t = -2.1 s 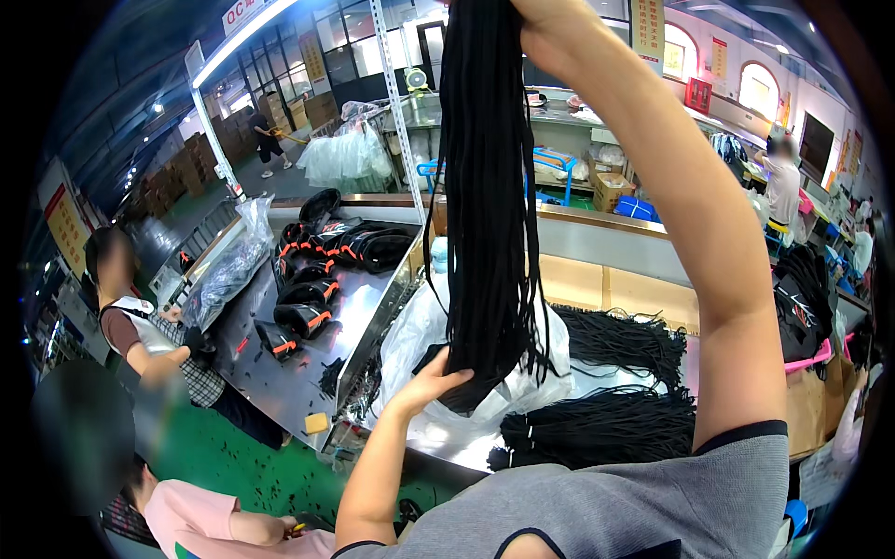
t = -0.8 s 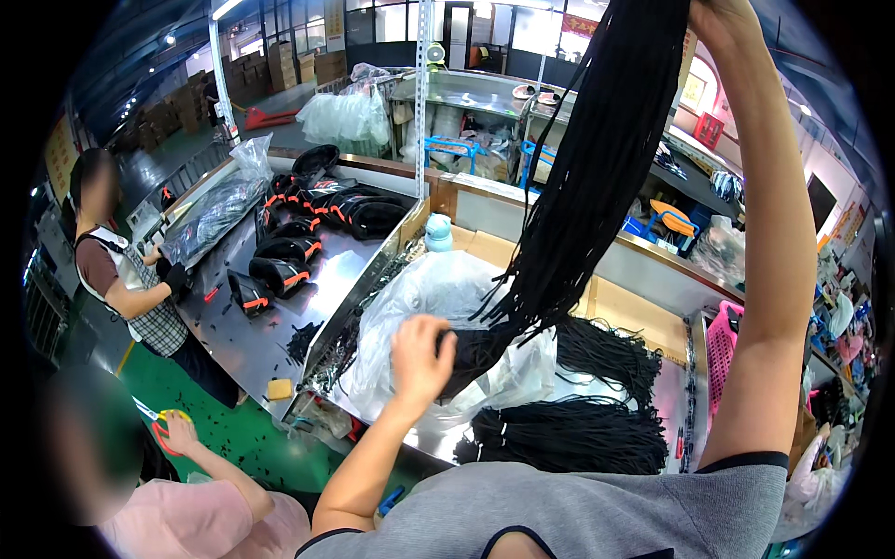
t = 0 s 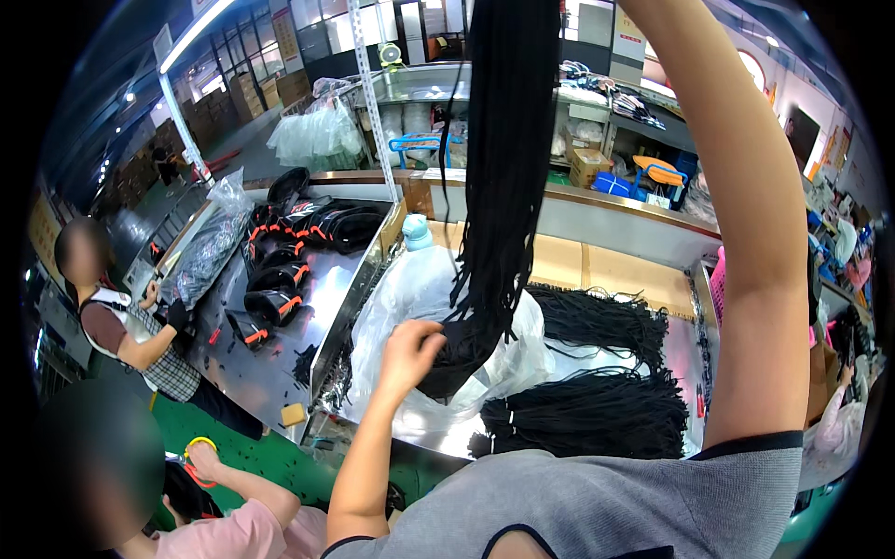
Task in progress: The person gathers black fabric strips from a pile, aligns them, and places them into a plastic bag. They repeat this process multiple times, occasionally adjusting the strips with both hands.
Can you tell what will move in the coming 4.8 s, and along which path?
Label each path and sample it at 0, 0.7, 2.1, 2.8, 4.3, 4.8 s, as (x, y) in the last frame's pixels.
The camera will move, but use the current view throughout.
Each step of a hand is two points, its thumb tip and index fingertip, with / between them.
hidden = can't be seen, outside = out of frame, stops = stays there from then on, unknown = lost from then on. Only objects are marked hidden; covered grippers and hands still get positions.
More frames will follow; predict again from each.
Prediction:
thick bundle of black fabric strips: (509, 147) (439, 153) (515, 224) (581, 253) (511, 351) (488, 348)
left hand: (442, 339)/(431, 319) (497, 185)/(468, 153) (461, 368)/(503, 350) (507, 375)/(526, 365) (520, 334)/(502, 301) (478, 315)/(442, 278)
right hand: outside outside outside (637, 98)/(634, 110) (509, 322)/(471, 231) (469, 301)/(460, 280)

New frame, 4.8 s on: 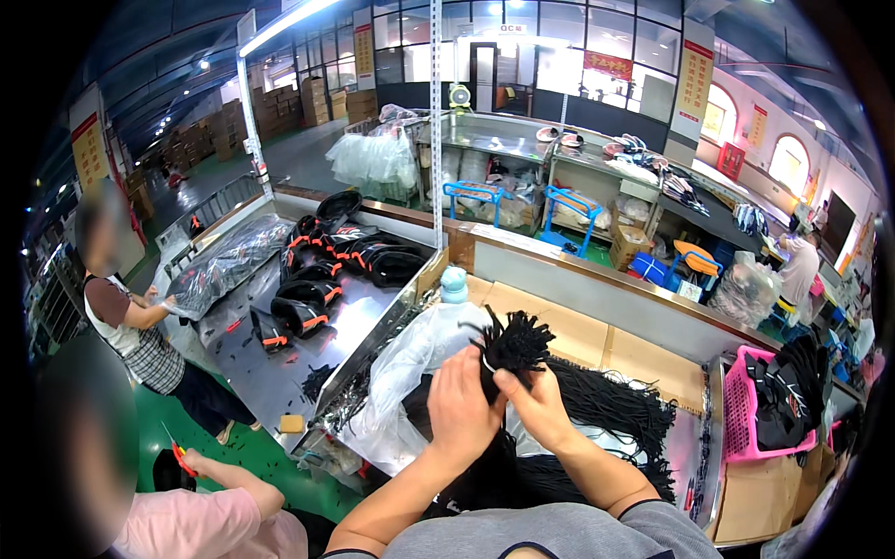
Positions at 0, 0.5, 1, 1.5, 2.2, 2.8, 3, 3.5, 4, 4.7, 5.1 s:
thick bundle of black fabric strips: (501, 419) (483, 431) (477, 402) (485, 417) (488, 311) (482, 291) (481, 293) (484, 287) (500, 291) (503, 306) (510, 304)
left hand: (498, 386)/(474, 347) (505, 404)/(488, 380) (495, 400)/(469, 360) (504, 431)/(500, 382) (423, 449)/(439, 418) (380, 398)/(416, 384) (405, 418)/(413, 378) (400, 416)/(398, 377) (386, 410)/(386, 385) (398, 421)/(379, 390) (393, 422)/(376, 419)
right hand: (494, 374)/(490, 352) (508, 383)/(496, 353) (483, 375)/(469, 348) (520, 347)/(478, 346) (585, 87)/(546, 100) (591, 66)/(557, 78) (589, 60)/(555, 75) (600, 51)/(570, 64) (625, 73)/(597, 83) (638, 92)/(607, 100) (653, 94)/(622, 94)

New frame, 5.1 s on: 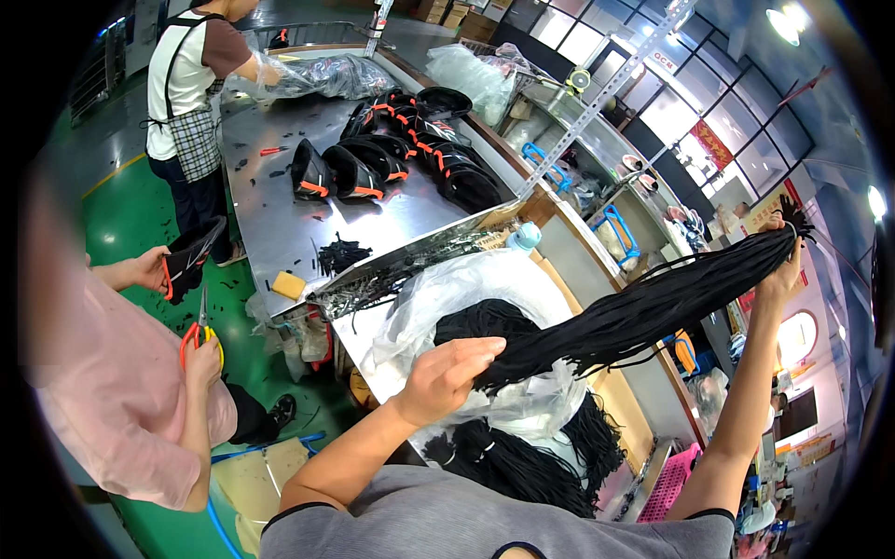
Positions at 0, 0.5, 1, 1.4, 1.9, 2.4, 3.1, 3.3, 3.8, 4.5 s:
thick bundle of black fabric strips: (650, 307) (683, 315) (733, 307) (733, 332) (723, 363) (770, 406) (785, 490) (778, 497) (748, 472) (534, 411)
left hand: (480, 357)/(488, 351) (495, 402)/(512, 400) (564, 386)/(576, 336) (766, 359)/(740, 242) (629, 413)/(639, 389) (579, 458)/(603, 401) (739, 407)/(742, 353) (734, 397)/(734, 357) (710, 313)/(707, 277) (476, 278)/(475, 277)
right hand: (796, 234)/(780, 216) (811, 236)/(796, 217) (848, 248)/(833, 232) (853, 211)/(827, 197) (831, 222)/(815, 222) (844, 259)/(828, 255) (745, 396)/(756, 339) (737, 431)/(743, 328) (573, 510)/(513, 469) (554, 495)/(523, 479)

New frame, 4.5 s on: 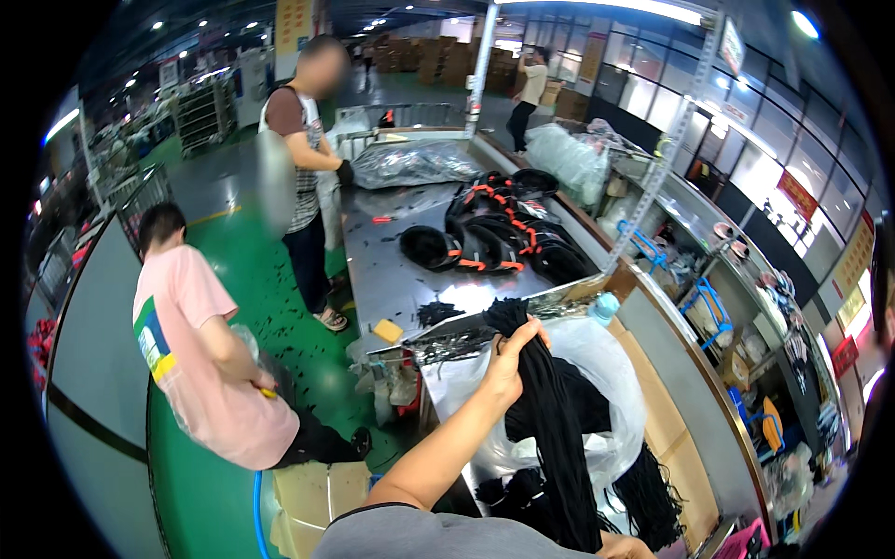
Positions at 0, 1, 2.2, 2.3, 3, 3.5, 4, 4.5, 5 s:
thick bundle of black fabric strips: (555, 426) (556, 464) (558, 549) (564, 542) (571, 534) stops
thin bundle of black fabric strips: hidden hidden hidden hidden (531, 408) (543, 391) (566, 388) (582, 395) (588, 405)
left hand: (533, 325)/(535, 326) (527, 338)/(532, 335) (531, 481)/(534, 465) (537, 470)/(540, 455) (488, 418)/(486, 398) (539, 403)/(542, 389) (569, 374)/(576, 373) (583, 380)/(588, 371) (590, 415)/(592, 397)
right hand: (584, 545)/(561, 528) outside/(616, 548) outside outside/(647, 547) (515, 396)/(512, 378) (566, 390)/(566, 376) (581, 403)/(590, 382) (593, 438)/(601, 423) (605, 411)/(606, 407)

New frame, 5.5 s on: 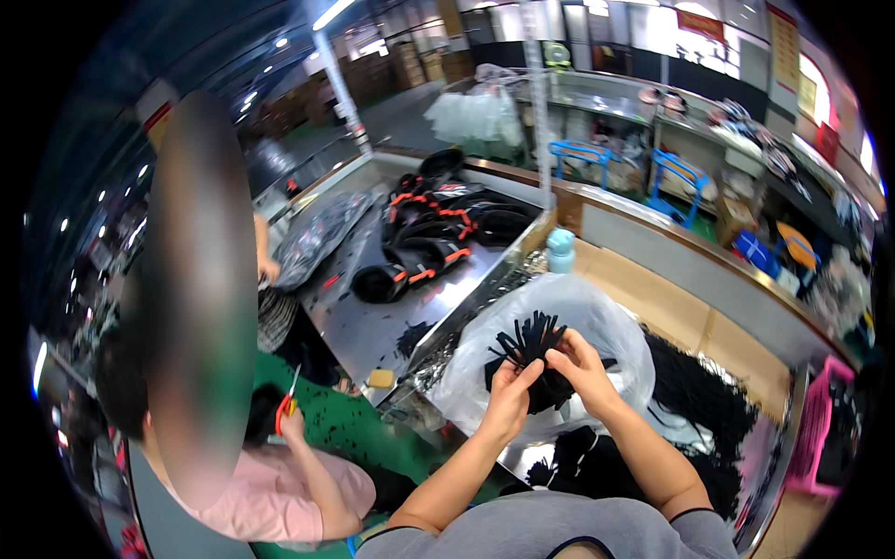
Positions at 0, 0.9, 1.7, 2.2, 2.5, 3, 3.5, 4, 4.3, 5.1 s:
thin bundle of black fabric strips: (536, 375) (554, 361) (555, 259) (584, 244) (580, 296) (621, 268) (631, 214) (628, 178) (581, 166) (548, 265)
left hand: (535, 362)/(538, 351) (492, 347)/(500, 338) (537, 267)/(506, 207) (529, 267)/(483, 193) (541, 318)/(517, 264) (505, 378)/(507, 364) (491, 369)/(502, 363) (492, 369)/(488, 349) (472, 356)/(449, 325) (523, 389)/(520, 377)
right hand: (545, 352)/(542, 344) (494, 341)/(493, 323) (541, 309)/(542, 268) (517, 260)/(511, 245) (533, 222)/(515, 219) (624, 104)/(600, 117) (606, 4)/(591, 22) outside outside (435, 134)/(442, 137)

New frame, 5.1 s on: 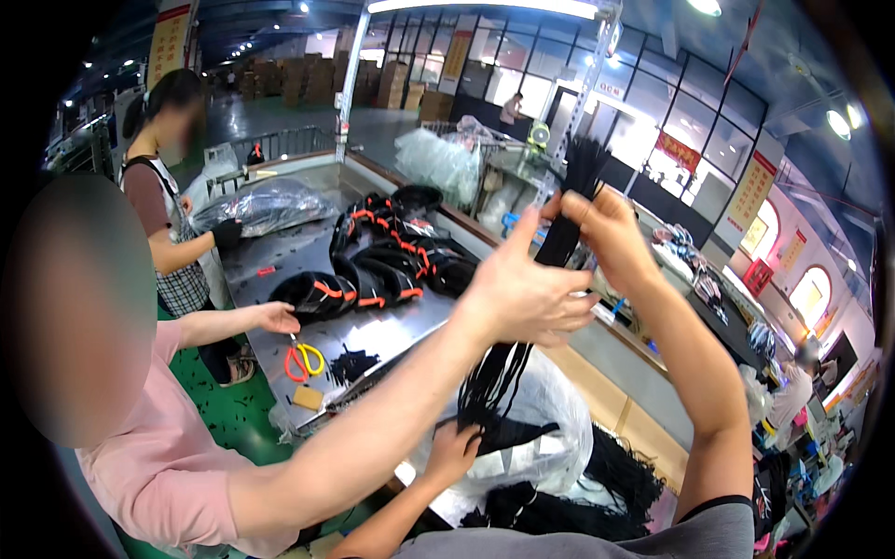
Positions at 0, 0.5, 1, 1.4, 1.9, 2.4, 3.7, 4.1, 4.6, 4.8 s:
thin bundle of black fabric strips: (517, 328) (358, 440) stops
left hand: (476, 440)/(474, 428) (465, 454)/(463, 432) (471, 468)/(473, 455) (478, 472)/(480, 462) (485, 485)/(487, 480) (485, 490)/(484, 488) (515, 519)/(515, 512) stops
right hand: (559, 192)/(549, 194) (480, 220)/(473, 177) (479, 413)/(463, 399) (494, 448)/(481, 436) (500, 481)/(489, 472) (501, 494)/(489, 482) (479, 498)/(471, 481) (465, 490)/(465, 478) stops

